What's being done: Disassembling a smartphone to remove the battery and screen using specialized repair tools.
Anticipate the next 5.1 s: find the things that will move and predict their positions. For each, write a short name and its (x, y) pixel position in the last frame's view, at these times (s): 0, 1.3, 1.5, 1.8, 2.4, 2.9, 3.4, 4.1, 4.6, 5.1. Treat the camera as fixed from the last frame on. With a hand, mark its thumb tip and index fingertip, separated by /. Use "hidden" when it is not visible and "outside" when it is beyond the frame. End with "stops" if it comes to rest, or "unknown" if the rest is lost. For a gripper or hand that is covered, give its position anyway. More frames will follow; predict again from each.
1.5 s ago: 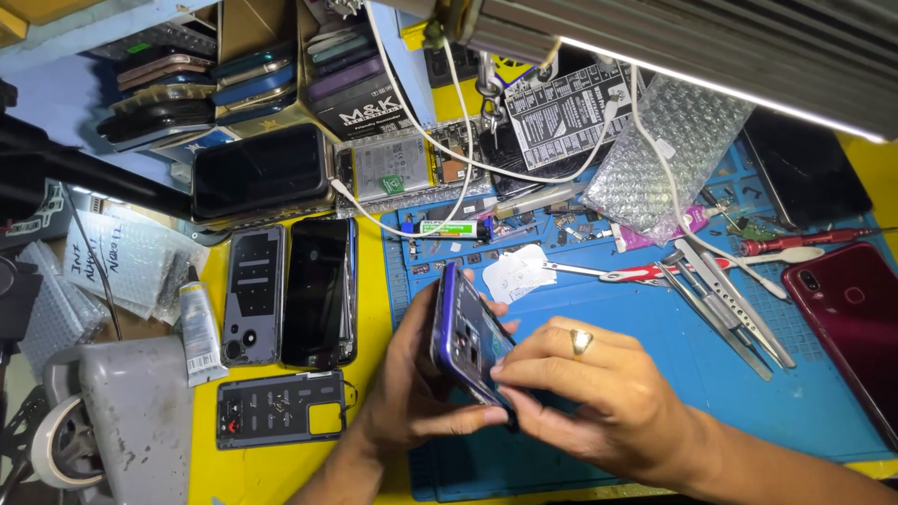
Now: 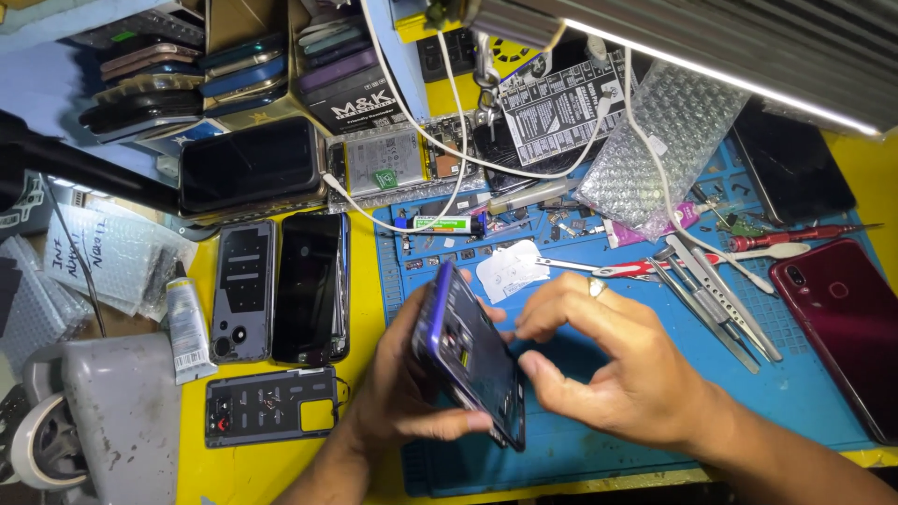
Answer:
opened smartphone with exposed battery: (466, 353) (263, 267) (263, 270) (273, 278) (225, 317) (161, 332) (95, 353) (349, 292) (457, 329) (469, 343)
dark purple phone mid-frame: (474, 358) (496, 371) (483, 418) (471, 419) (455, 427) (499, 411) (287, 423) (275, 412) stops
left hand: (483, 425)/(463, 280) (190, 311)/(293, 201) (184, 310)/(288, 202) (183, 315)/(292, 200) (166, 317)/(184, 271) (67, 344)/(73, 316) outside (285, 296)/(377, 241) (411, 322)/(489, 299) (439, 385)/(481, 294)
right hand: (515, 368)/(522, 336) (556, 364)/(537, 367) (528, 391)/(537, 389) (466, 360)/(458, 337) (428, 431)/(421, 428) (532, 469)/(489, 392) (295, 473)/(272, 408) (464, 293)/(462, 300) (509, 302)/(511, 286) (500, 321)/(502, 305)

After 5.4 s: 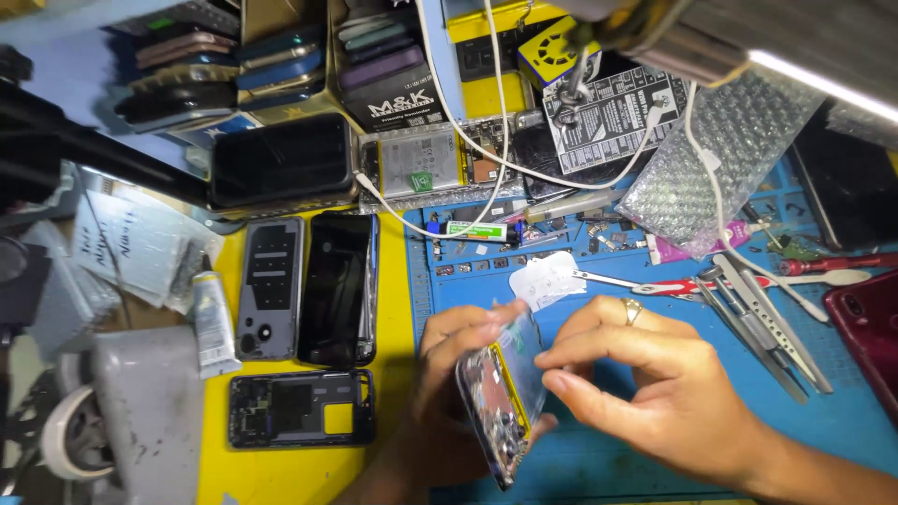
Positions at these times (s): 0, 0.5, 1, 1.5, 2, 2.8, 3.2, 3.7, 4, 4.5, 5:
opened smartphone with exposed battery: (505, 393) (511, 383) (502, 380) (508, 379) (519, 404) (533, 424) (533, 417) (488, 382) (481, 387) (460, 359) (434, 335)
left hand: (550, 426)/(494, 334) (508, 450)/(498, 412) (518, 409)/(512, 418) (512, 433)/(505, 407) (510, 433)/(511, 354) (551, 484)/(525, 347) (546, 481)/(533, 337) (475, 454)/(488, 296) (443, 465)/(490, 307) (396, 366)/(488, 281) (372, 334)/(475, 274)
right hand: (547, 384)/(542, 369) (530, 436)/(532, 419) (526, 437)/(533, 425) (528, 431)/(528, 412) (537, 428)/(524, 394) (549, 404)/(546, 386) (551, 388)/(537, 370) (563, 328)/(558, 332) (547, 381)/(550, 381) (523, 390)/(520, 386) (514, 413)/(502, 381)

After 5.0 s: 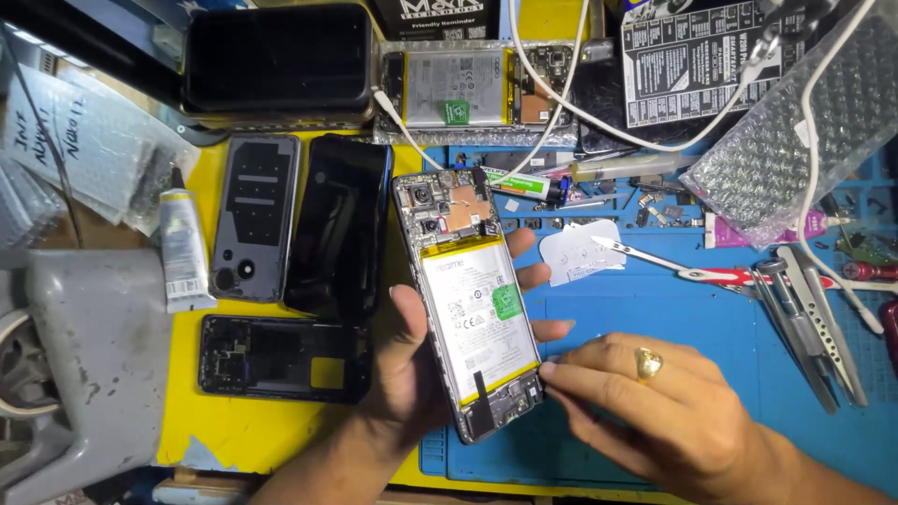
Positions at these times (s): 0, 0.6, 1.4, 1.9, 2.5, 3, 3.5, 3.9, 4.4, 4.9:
opened smartphone with exposed battery: (467, 304) (475, 306) (465, 315) (456, 351) (474, 382) (438, 343) (440, 347) (447, 344) (459, 327) (545, 433)
left hand: (397, 297)/(517, 235) (430, 325)/(509, 236) (441, 373)/(486, 236) (446, 486)/(484, 260) (453, 500)/(515, 304) (396, 406)/(464, 254) (384, 403)/(498, 266) (389, 384)/(494, 260) (433, 402)/(488, 246) (507, 490)/(489, 354)
right hand: (554, 405)/(546, 368) (563, 396)/(550, 364) (562, 384)/(551, 361) (555, 380)/(544, 361) (570, 380)/(573, 375) (558, 401)/(549, 402) (556, 406)/(537, 409) (556, 413)/(546, 428) (575, 386)/(544, 388) (649, 411)/(639, 418)

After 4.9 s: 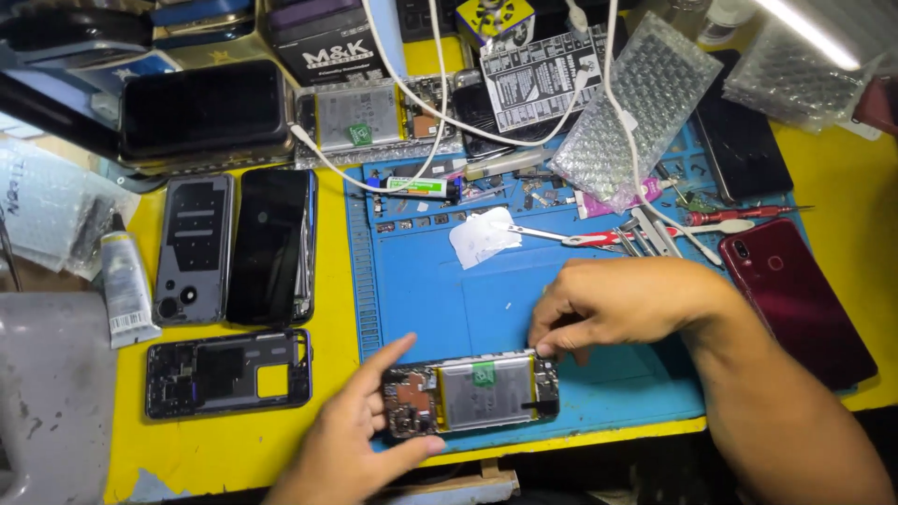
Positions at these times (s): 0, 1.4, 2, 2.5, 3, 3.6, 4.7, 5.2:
opened smartphone with exposed battery: (470, 394) (491, 398) stops
stack of bubble-wrapped screens: (797, 73) (797, 73) (797, 73) hidden hidden outside (401, 255) (409, 258)
bubble wrap sleeve with handwriting: hidden hidden hidden hidden hidden hidden (564, 215) (530, 227)
silver-backed replacement screen: hidden hidden hidden hidden hidden hidden (564, 215) (530, 227)
left hand: (442, 450)/(417, 337) (455, 366)/(449, 295) (449, 305)/(450, 288) (461, 313)/(462, 300) (457, 310)/(458, 300) (458, 302)/(463, 303) (390, 265)/(405, 264) (393, 252)/(418, 238)
right hand: (548, 354)/(545, 365) (818, 58)/(815, 50) (737, 78)/(852, 47) (666, 73)/(686, 85) (697, 37)/(698, 21) outside (558, 227)/(551, 171) (517, 230)/(508, 201)

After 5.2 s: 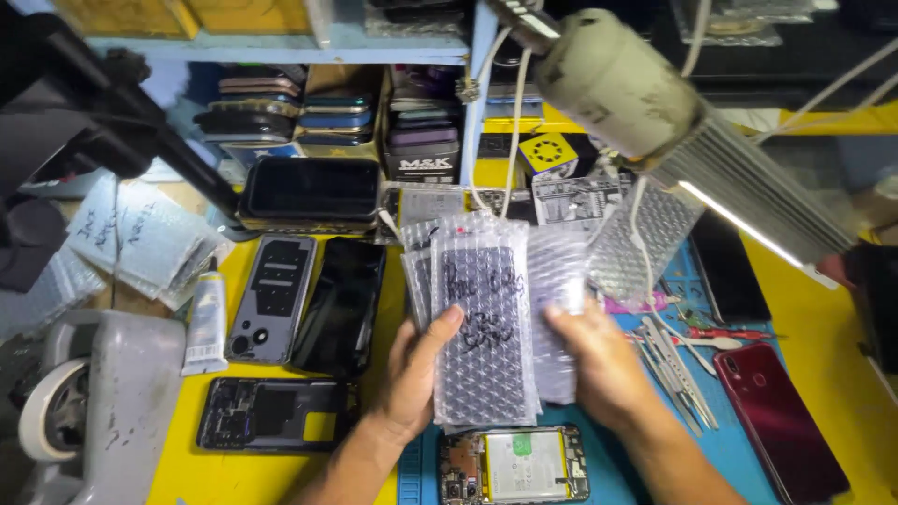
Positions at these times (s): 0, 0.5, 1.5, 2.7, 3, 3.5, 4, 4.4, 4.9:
stack of bubble-wrapped screens: (474, 323) (511, 337) (806, 215) (747, 231) stops
bubble wrap sleeve with handwriting: (558, 311) (485, 309) (435, 344) (471, 409) (464, 408) (461, 332) (441, 314) (480, 399) (421, 413)
silver-backed replacement screen: (558, 311) (485, 309) (435, 344) (478, 406) (566, 356) (666, 323) (523, 358) (442, 300) (417, 281)
left hand: (454, 316)/(469, 307) (461, 294)/(462, 321) (422, 326)/(488, 310) (472, 367)/(546, 431) (459, 355)/(546, 430) (477, 368)/(457, 284) (517, 422)/(527, 367) (454, 313)/(464, 281) (425, 294)/(421, 274)
right hand: (550, 312)/(540, 288) (541, 317)/(520, 289) (825, 205)/(815, 213) (544, 372)/(542, 382) (631, 324)/(631, 337) (737, 339)/(731, 336) (593, 384)/(586, 367) (541, 385)/(542, 363) (445, 423)/(454, 369)

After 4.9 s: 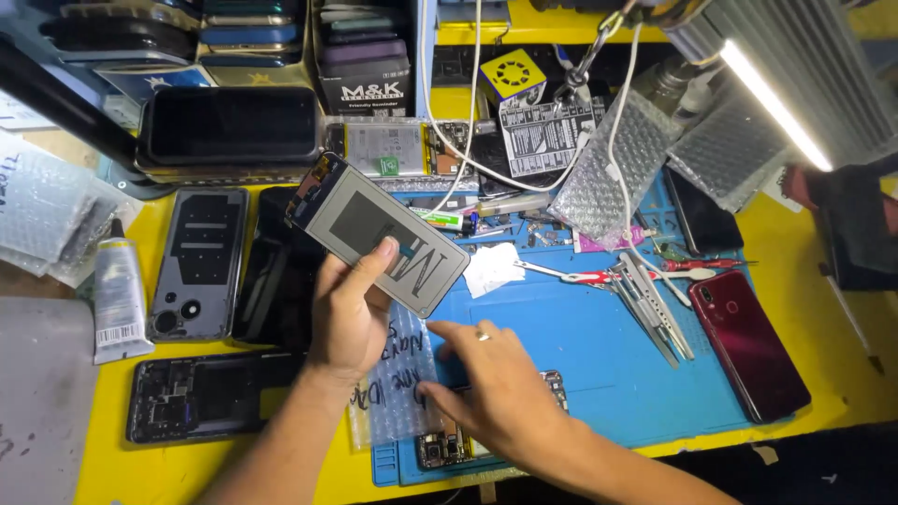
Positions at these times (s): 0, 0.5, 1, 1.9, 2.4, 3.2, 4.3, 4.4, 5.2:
bubble wrap sleeve with handwriting: (396, 382) (374, 368) (547, 232) hidden hidden hidden hidden hidden hidden
silver-backed replacement screen: (379, 236) (348, 232) (350, 239) (384, 248) (419, 263) (441, 285) stops
left hand: (389, 250)/(382, 228) (351, 242)/(349, 209) (347, 243)/(355, 216) (403, 252)/(406, 226) (432, 282)/(438, 292) (426, 288)/(438, 311) (429, 288)/(441, 310) (428, 291)/(446, 302) (430, 286)/(452, 308)
right hand: (423, 389)/(428, 330) (384, 362)/(405, 285) (591, 248)/(616, 205) outside (562, 182)/(558, 164) (493, 305)/(486, 292) stops

